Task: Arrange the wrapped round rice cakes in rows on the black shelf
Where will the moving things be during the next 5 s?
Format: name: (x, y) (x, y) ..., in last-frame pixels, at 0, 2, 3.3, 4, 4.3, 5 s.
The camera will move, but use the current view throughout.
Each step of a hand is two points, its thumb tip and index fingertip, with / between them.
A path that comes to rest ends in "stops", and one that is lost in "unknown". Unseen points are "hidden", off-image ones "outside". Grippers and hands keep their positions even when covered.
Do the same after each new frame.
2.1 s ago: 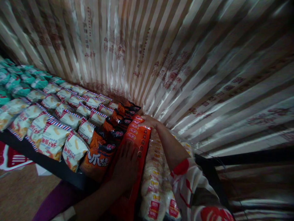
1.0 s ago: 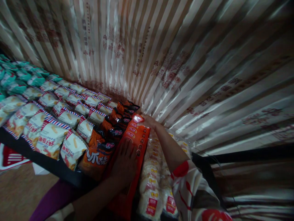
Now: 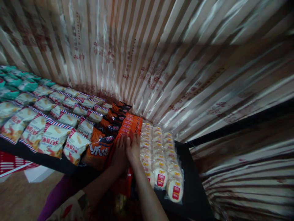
right hand: (129, 138)/(133, 132) (140, 118)/(141, 113) (131, 174)/(131, 162) (130, 177)/(130, 164) (131, 151)/(133, 141) (126, 135)/(128, 130)

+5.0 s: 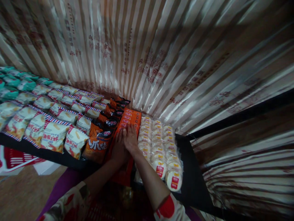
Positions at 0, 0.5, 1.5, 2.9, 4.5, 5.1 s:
right hand: (124, 129)/(127, 125) (124, 130)/(127, 125) (125, 129)/(127, 125) (128, 124)/(129, 120) (137, 113)/(135, 115) (137, 114)/(135, 115)

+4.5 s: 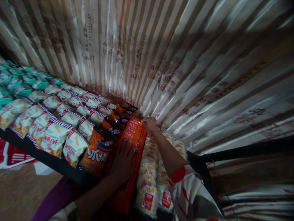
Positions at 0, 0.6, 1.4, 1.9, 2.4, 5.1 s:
right hand: (143, 122)/(141, 123) (143, 122)/(141, 124) (155, 127)/(152, 124) (150, 127)/(146, 125) unknown

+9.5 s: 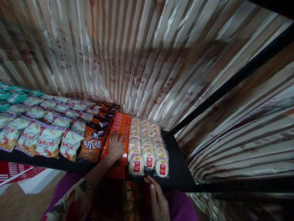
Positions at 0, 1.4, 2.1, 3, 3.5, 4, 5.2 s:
left hand: (123, 143)/(122, 134) (131, 152)/(133, 147) (137, 185)/(143, 177) (134, 140)/(138, 138) (132, 118)/(134, 118) (134, 117)/(136, 116) (133, 117)/(134, 118)
right hand: (151, 186)/(148, 178) (150, 188)/(146, 182) (163, 194)/(155, 187) (160, 152)/(155, 147) (147, 121)/(143, 120) (140, 118)/(138, 118) (141, 118)/(139, 119)

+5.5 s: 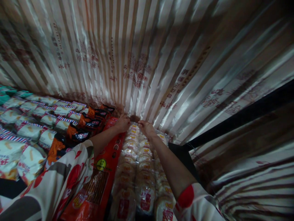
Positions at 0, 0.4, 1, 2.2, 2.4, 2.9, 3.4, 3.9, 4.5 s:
left hand: (129, 124)/(129, 126) (129, 125)/(129, 127) (129, 125)/(131, 127) (127, 131)/(128, 132) (126, 131)/(129, 132) (126, 130)/(129, 130) (127, 129)/(128, 128) (126, 137)/(124, 139) (124, 136)/(126, 137)
right hand: (140, 125)/(137, 123) (139, 125)/(137, 126) (139, 128)/(136, 128) (140, 127)/(138, 128) (140, 127)/(138, 128) (140, 128)/(138, 129) (141, 132)/(140, 132) stops

